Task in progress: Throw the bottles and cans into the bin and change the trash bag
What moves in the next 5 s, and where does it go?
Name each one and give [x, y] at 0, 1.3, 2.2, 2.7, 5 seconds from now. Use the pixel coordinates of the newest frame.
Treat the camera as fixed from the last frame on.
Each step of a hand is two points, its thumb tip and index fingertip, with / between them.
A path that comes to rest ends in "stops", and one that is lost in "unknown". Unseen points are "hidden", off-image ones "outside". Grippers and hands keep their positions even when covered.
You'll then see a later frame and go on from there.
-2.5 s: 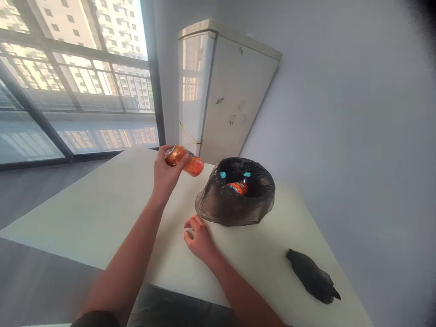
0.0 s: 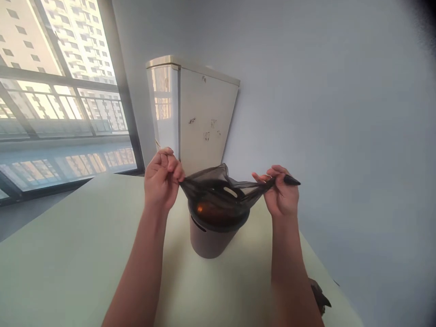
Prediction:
translucent black trash bag: [219, 195] [227, 195] [220, 199] [227, 202] [302, 142]
mauve plastic bin: [214, 229] [214, 229] [214, 229] [214, 229] [221, 213]
left hand: [167, 153]/[170, 156] [212, 175]/[212, 183] [224, 185]/[225, 183] [226, 189]/[232, 186] [224, 194]/[226, 180]
right hand: [282, 173]/[277, 172] [254, 179]/[246, 190] [216, 204]/[218, 181] [232, 174]/[235, 183] outside/[390, 130]

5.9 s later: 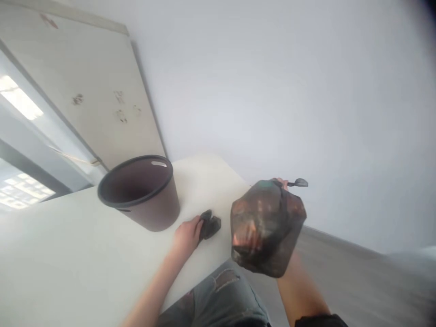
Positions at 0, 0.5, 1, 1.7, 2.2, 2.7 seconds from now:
translucent black trash bag: [210, 162] [221, 181] [205, 192] stops
black trash bag: [208, 224] [166, 249] [157, 283] [128, 321] [136, 320] [109, 322]
left hand: [199, 223]/[200, 228] [155, 255]/[157, 262] [107, 309]/[128, 294] outside outside outside

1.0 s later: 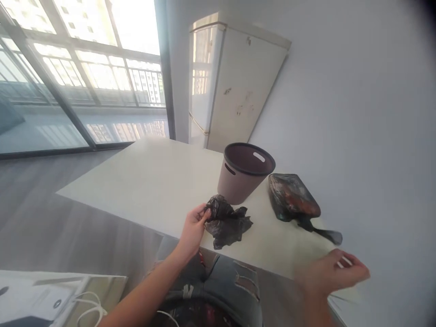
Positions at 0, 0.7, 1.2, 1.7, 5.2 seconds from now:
black trash bag: [227, 223] [202, 224] [206, 228] [196, 216] [218, 182]
left hand: [214, 208]/[217, 212] [165, 185]/[165, 188] [191, 217]/[192, 213] [157, 183]/[160, 182] [191, 184]/[201, 176]
right hand: [328, 242]/[332, 241] [231, 215]/[230, 220] [247, 209]/[247, 230] [247, 247]/[253, 259] [232, 171]/[234, 172]

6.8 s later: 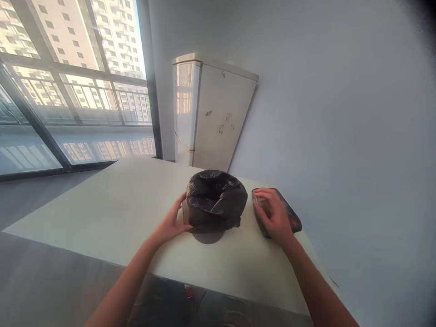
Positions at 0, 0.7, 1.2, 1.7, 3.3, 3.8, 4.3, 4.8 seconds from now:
translucent black trash bag: [279, 212] [279, 212] [279, 212] [279, 212] hidden [298, 300] [250, 268] [182, 205]
black trash bag: [215, 200] [218, 204] [211, 206] [201, 208] [270, 194] [283, 192] [274, 193] [274, 193]
mauve plastic bin: [213, 210] [219, 212] [214, 213] [213, 214] [265, 200] [277, 198] [270, 197] [270, 197]
left hand: [192, 224]/[185, 195] [196, 236]/[194, 206] [195, 239]/[189, 203] [194, 234]/[190, 204] [257, 192]/[255, 184] [272, 192]/[270, 184] [239, 207]/[241, 202] [173, 199]/[174, 189]
right hand: [254, 207]/[251, 199] [256, 217]/[248, 223] unknown

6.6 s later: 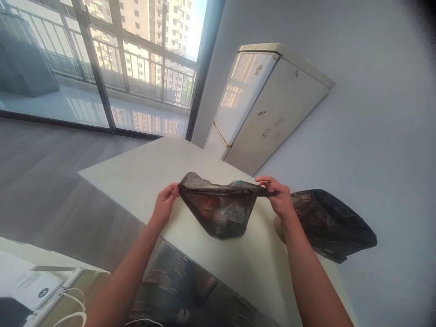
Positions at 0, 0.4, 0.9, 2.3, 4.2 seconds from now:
clear plastic bottle with teal cap: hidden hidden hidden [243, 221] [153, 166]
clear plastic bottle with teal cap: hidden hidden hidden [264, 237] [174, 155]
translucent black trash bag: [219, 207] [211, 208] [222, 222] [234, 243] [234, 243]
left hand: [180, 187]/[182, 193] [163, 195]/[162, 193] [203, 222]/[206, 224] [236, 228]/[235, 216] [157, 181]/[149, 171]
right hand: [260, 191]/[272, 197] [253, 185]/[251, 192] [253, 216]/[248, 222] [259, 240]/[269, 222] [165, 158]/[174, 151]

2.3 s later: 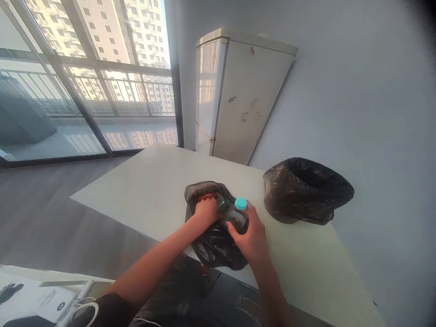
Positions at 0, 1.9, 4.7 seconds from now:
clear plastic bottle with teal cap: [222, 208] [129, 176] [129, 171]
clear plastic bottle with teal cap: [237, 217] [153, 162] [153, 157]
left hand: [219, 216]/[217, 205] [141, 190]/[132, 182] [160, 197]/[149, 187]
right hand: [231, 221]/[241, 202] [141, 167]/[151, 158] [191, 181]/[200, 170]

